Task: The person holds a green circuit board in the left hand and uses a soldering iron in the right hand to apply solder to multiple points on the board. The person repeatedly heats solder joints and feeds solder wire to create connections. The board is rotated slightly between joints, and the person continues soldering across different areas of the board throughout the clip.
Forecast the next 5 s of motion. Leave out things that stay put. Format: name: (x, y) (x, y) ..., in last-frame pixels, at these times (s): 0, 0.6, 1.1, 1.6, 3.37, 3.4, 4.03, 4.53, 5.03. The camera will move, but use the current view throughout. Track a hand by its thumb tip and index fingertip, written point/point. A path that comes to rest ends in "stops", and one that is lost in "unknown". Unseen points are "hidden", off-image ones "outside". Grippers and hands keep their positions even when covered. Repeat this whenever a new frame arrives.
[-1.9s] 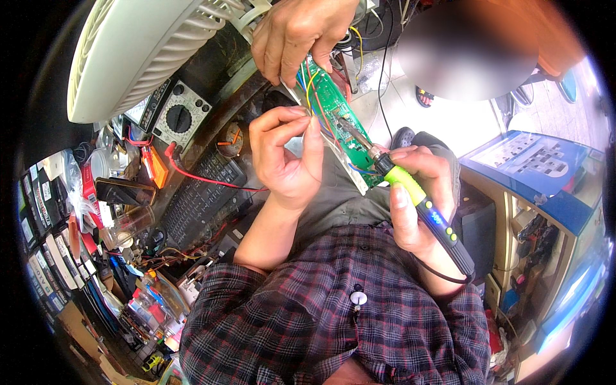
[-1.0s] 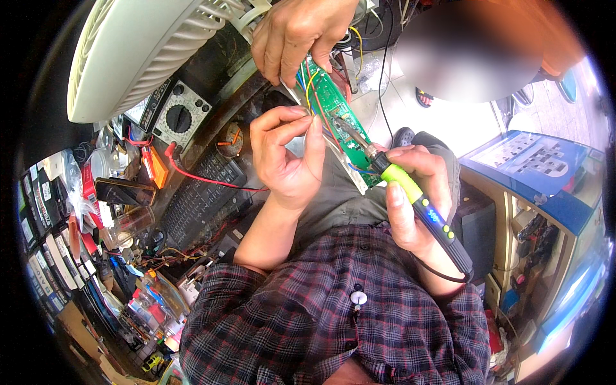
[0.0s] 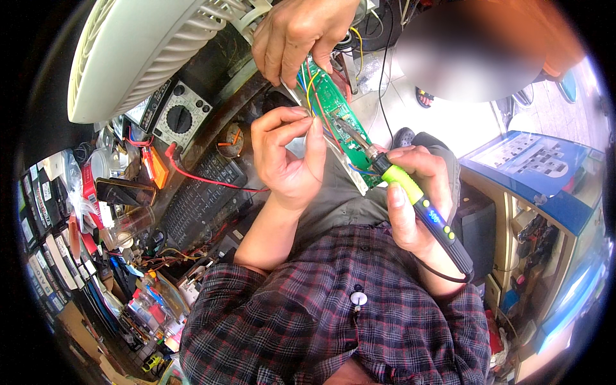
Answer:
green and black soldering iron: (412, 192) (415, 193) (442, 204) (422, 183) (386, 196) stops
thin solder wire: (313, 118) (311, 119) (302, 141) (304, 176) (303, 137) (302, 137) (302, 137) hidden hidden
left hand: (320, 122)/(307, 122) (311, 123)/(305, 121) (306, 135)/(300, 133) (323, 162)/(310, 159) (309, 129)/(303, 125) stops
right hand: (381, 186)/(396, 154) (387, 188)/(400, 156) (425, 232)/(457, 195) (406, 177)/(418, 159) (366, 205)/(378, 174) (365, 204)/(377, 174) (365, 207)/(376, 175) (364, 201)/(373, 174) (364, 201)/(373, 174)

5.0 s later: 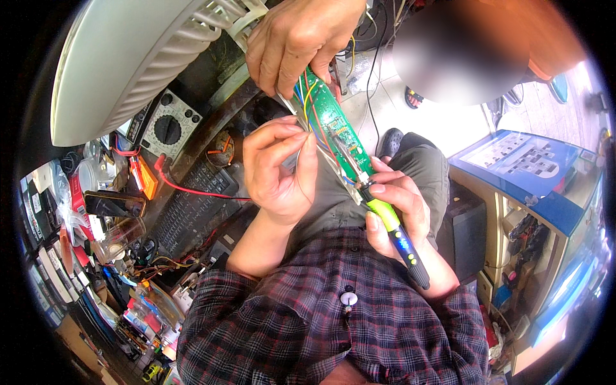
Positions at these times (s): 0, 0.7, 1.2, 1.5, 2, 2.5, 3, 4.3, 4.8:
green and black soldering iron: (381, 208) (384, 208) (382, 208) (381, 209) (380, 208) (381, 208) (387, 208) (399, 208) (398, 198)
thin solder wire: hidden (299, 148) (299, 148) (300, 148) (300, 148) (301, 148) (297, 147) (343, 236) (331, 215)
right hand: (361, 213)/(371, 187) (365, 221)/(377, 188) (363, 215)/(373, 186) (361, 215)/(372, 187) (361, 213)/(372, 188) (360, 213)/(373, 187) (369, 221)/(381, 188) (363, 223)/(372, 215) (365, 206)/(372, 202)

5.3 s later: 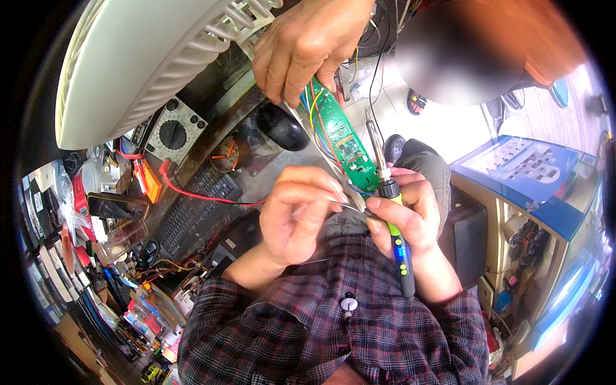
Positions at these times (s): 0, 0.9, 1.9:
green and black soldering iron: (393, 204) (408, 199) (409, 220)
thin solder wire: (346, 207) hidden (344, 228)
left hand: (316, 207)/(325, 190) (259, 185)/(280, 179) (366, 225)/(369, 222)
right hand: (359, 217)/(366, 202) (382, 226)/(389, 197) (376, 232)/(383, 228)

